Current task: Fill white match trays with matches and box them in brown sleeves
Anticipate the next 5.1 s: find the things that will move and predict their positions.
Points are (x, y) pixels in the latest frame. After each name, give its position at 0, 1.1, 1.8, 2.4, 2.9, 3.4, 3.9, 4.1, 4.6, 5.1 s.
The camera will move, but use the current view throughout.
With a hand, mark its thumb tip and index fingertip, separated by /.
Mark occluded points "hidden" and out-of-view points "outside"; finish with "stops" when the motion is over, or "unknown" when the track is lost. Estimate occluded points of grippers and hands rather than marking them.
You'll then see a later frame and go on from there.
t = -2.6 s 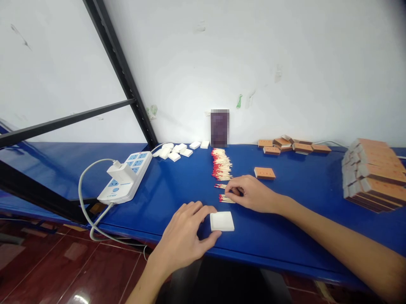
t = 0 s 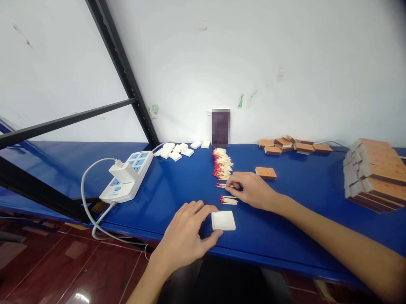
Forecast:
right hand: (228, 187)/(230, 191) (224, 188)/(225, 191) (230, 183)/(232, 188) (228, 186)/(230, 191) (225, 186)/(225, 188) (224, 188)/(227, 192) (227, 195)/(228, 195) (227, 201)/(228, 199) (226, 199)/(226, 203) (229, 201)/(227, 201)

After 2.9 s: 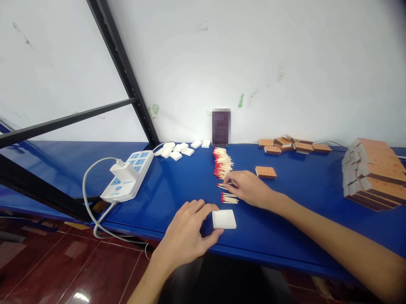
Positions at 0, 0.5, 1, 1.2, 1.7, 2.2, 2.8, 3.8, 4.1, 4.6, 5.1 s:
small bunch of red-tipped matches: (230, 198) (230, 198) (230, 198) (229, 195) (227, 196) (230, 199) (229, 199) (230, 197) (230, 197) (230, 196) (223, 208)
right hand: (226, 185)/(226, 187) (225, 187)/(227, 191) (228, 194)/(228, 193) (228, 199)/(229, 198) (227, 197)/(227, 202) (230, 199)/(228, 200) (231, 198)/(229, 202) (236, 199)/(231, 202) (235, 199)/(229, 202) (234, 195)/(230, 198) (227, 209)/(223, 214)

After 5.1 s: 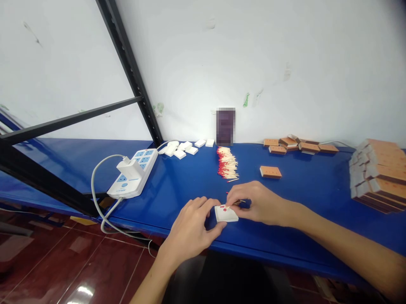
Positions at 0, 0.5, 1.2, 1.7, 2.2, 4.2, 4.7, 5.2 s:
small bunch of red-tipped matches: (228, 206) (225, 215) (226, 216) (223, 212) (222, 213) (224, 215) stops
left hand: (222, 223)/(222, 209) (223, 222)/(222, 208) (221, 222)/(222, 207) (220, 218)/(220, 199) (220, 218)/(222, 202) unknown
right hand: (233, 207)/(228, 212) (231, 207)/(225, 207) (229, 197)/(230, 202) (229, 206)/(224, 204) (228, 209)/(227, 212) (240, 197)/(243, 201) (236, 206)/(233, 204) (242, 196)/(245, 202)

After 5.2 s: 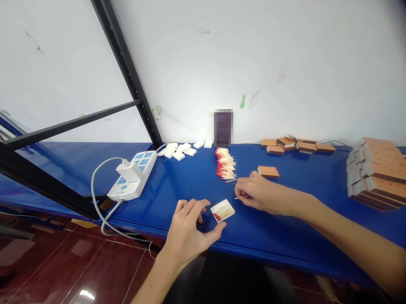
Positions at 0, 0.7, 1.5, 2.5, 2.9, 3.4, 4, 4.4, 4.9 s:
small bunch of red-tipped matches: hidden hidden hidden hidden (230, 179) (229, 188) stops
left hand: (220, 220)/(212, 206) (219, 218)/(222, 213) (214, 218)/(224, 207) (221, 223)/(226, 212) stops
right hand: (240, 197)/(243, 203) (226, 209)/(227, 209) (234, 184)/(231, 183) (232, 178)/(231, 181) (232, 178)/(231, 182) (233, 188)/(233, 191) (234, 189)/(234, 192) (234, 191)/(234, 194) (233, 187)/(232, 191)

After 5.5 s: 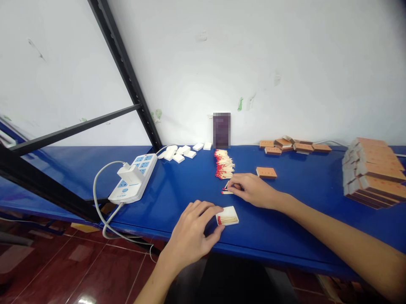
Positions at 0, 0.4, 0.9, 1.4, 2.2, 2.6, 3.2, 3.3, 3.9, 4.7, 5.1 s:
right hand: (229, 188)/(231, 192) (230, 183)/(228, 186) (231, 178)/(231, 182) (230, 181)/(230, 185) (229, 187)/(232, 191) (228, 190)/(231, 194) (226, 191)/(229, 195) (226, 191)/(229, 195) (227, 188)/(229, 193) (232, 178)/(232, 181) (231, 177)/(232, 181)

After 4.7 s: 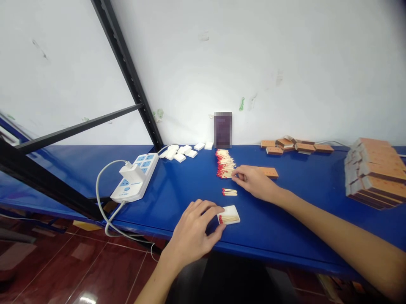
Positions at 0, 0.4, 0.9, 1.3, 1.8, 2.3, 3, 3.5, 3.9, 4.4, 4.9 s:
right hand: (233, 178)/(233, 180) (232, 176)/(233, 180) (232, 178)/(233, 183) (228, 179)/(229, 182) (229, 186)/(231, 189) (232, 180)/(234, 184) (230, 179)/(227, 180) (230, 182)/(233, 186) (234, 185)/(233, 190) (231, 193)/(228, 192) (233, 194)/(229, 197)

